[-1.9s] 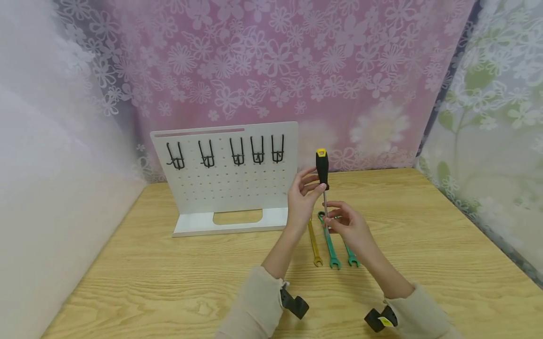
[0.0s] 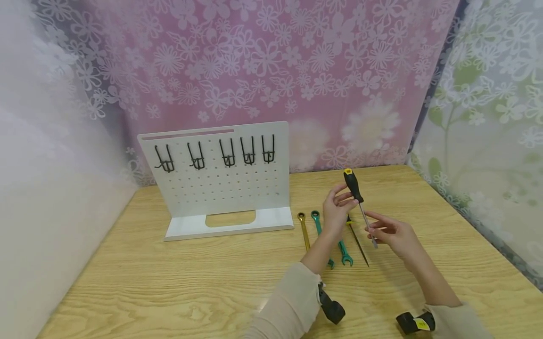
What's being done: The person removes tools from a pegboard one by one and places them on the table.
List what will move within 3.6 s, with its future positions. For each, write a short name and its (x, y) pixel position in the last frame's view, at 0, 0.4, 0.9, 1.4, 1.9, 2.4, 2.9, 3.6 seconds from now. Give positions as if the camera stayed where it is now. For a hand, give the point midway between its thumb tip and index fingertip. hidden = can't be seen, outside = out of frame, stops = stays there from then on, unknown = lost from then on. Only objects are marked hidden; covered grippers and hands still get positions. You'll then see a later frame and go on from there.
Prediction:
large black and yellow screwdriver: (361, 202) (363, 207) (369, 217) (376, 223) (376, 229) stops
left hand: (357, 191) (360, 197) (366, 206) (374, 215) (375, 220) (375, 220) (377, 222) (378, 224)
right hand: (373, 219) (377, 223) (384, 229) (391, 235) (392, 238) (390, 239) (386, 242) (386, 243)

